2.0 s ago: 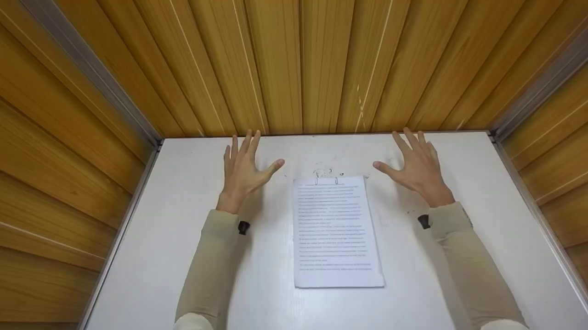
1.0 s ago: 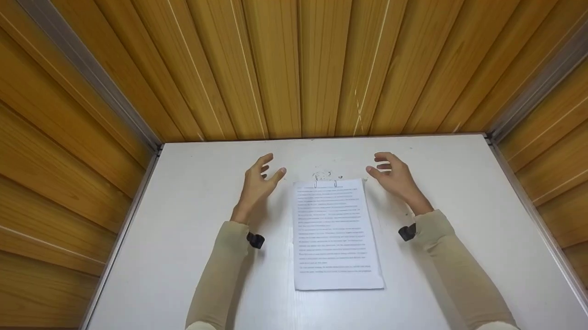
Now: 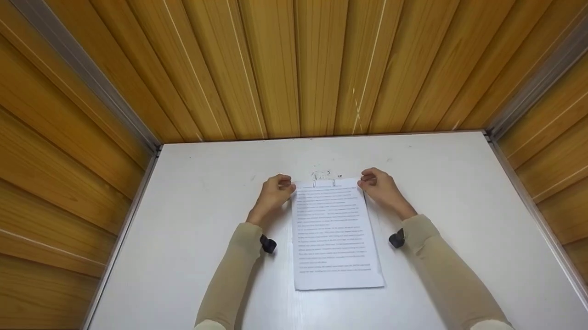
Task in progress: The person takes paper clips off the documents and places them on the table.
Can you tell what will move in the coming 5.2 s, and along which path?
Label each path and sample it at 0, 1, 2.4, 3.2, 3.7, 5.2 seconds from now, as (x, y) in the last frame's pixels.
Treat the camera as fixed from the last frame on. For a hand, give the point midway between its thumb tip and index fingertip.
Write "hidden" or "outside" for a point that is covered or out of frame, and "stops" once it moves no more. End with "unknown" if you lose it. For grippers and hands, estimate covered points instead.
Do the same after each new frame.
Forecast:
right hand: (366, 181) (364, 187) (366, 185) (360, 175) (344, 180) (339, 184)

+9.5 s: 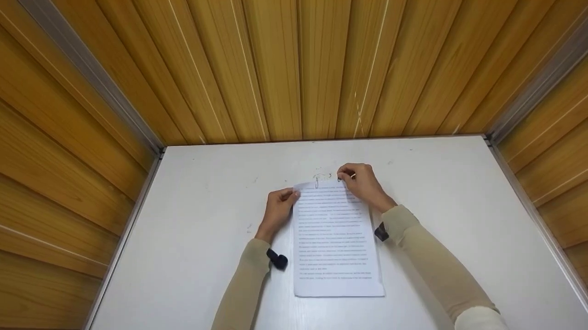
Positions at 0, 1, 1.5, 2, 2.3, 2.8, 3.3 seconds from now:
dark green paper clip: (339, 179) (361, 175) (378, 181) (387, 190) stops
right hand: (343, 177) (366, 171) (383, 178) (392, 186) (394, 189) (394, 190) (390, 181)

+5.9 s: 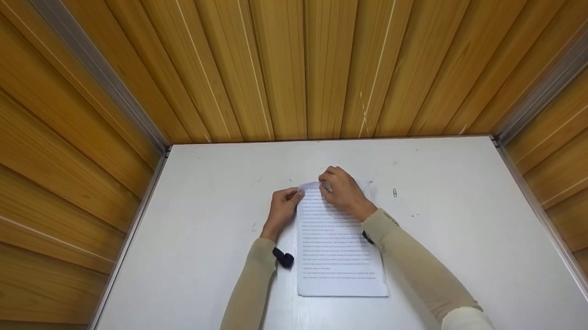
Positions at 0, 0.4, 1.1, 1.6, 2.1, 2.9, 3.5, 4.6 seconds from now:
pink paper clip: (322, 183) (322, 183) (322, 183) (322, 182) (322, 182) (321, 181) (321, 181) (330, 174)
right hand: (326, 186) (326, 186) (326, 184) (326, 183) (326, 183) (325, 180) (325, 179) (334, 171)

